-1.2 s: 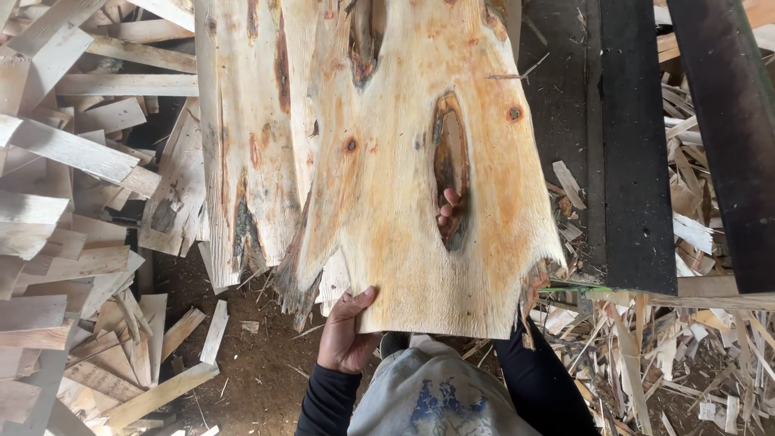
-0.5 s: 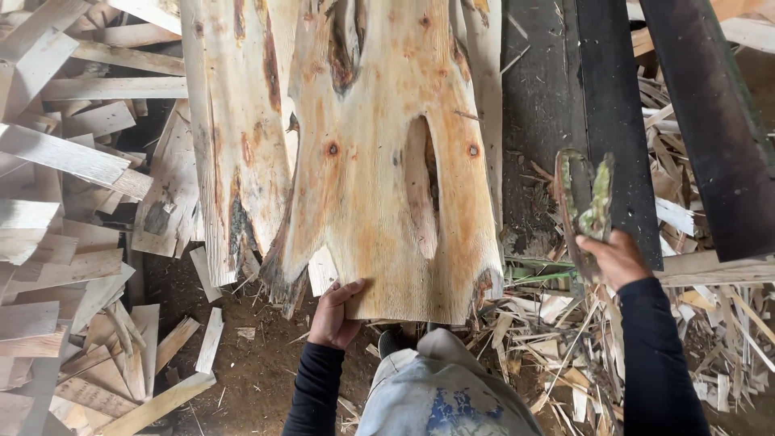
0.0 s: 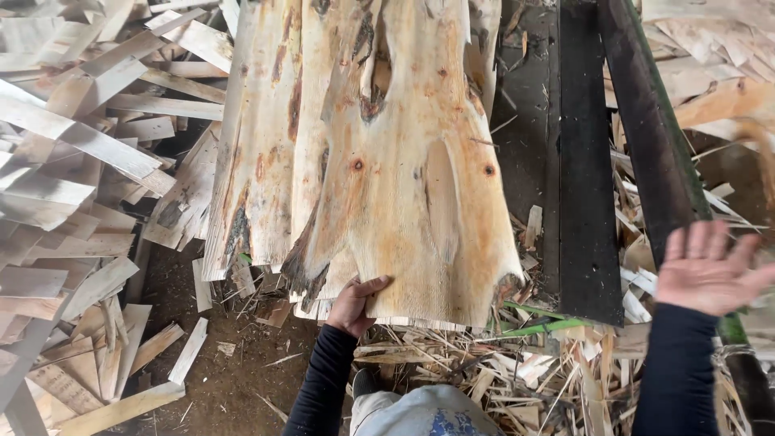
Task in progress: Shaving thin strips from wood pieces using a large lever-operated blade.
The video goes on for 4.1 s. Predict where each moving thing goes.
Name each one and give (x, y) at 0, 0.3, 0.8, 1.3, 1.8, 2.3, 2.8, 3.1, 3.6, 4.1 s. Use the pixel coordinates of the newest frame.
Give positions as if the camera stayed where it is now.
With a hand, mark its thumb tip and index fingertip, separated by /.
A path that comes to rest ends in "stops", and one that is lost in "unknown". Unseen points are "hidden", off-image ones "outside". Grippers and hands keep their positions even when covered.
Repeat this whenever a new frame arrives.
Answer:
wood veneer sheet with oval holes: (412, 143) (414, 143) (422, 140) (511, 109) (500, 201) (499, 207) (515, 195) (515, 207) (523, 189) (509, 172)
left hand: (382, 281)/(387, 276) (392, 282)/(398, 281) (425, 278)/(425, 275) (463, 289)/(460, 279) (473, 349)/(476, 348) (484, 355)/(484, 354) (465, 360)/(472, 354) (501, 397)/(512, 393) (506, 353)/(514, 349) (492, 330)/(483, 311)
right hand: (742, 261)/(721, 244) (547, 254)/(517, 257) (483, 207)/(509, 194) (603, 264)/(601, 255) (570, 344)/(567, 339) (585, 358)/(578, 359) (617, 370)/(607, 370) (621, 387)/(614, 384) (663, 384)/(649, 367) (756, 375)/(716, 343)

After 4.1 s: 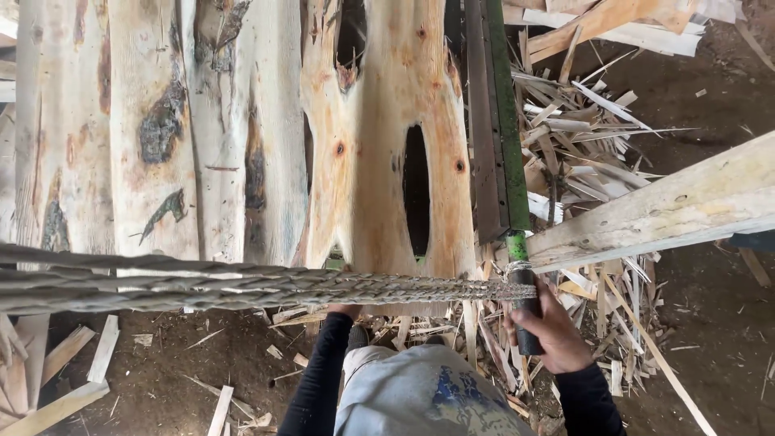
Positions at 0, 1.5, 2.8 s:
wood veneer sheet with oval holes: (390, 115) (391, 96) (383, 111)
left hand: (370, 285)/(362, 268) (377, 245)/(373, 247) (361, 405)/(353, 410)
right hand: (520, 305)/(510, 275) (488, 297)/(505, 274) outside/(461, 431)

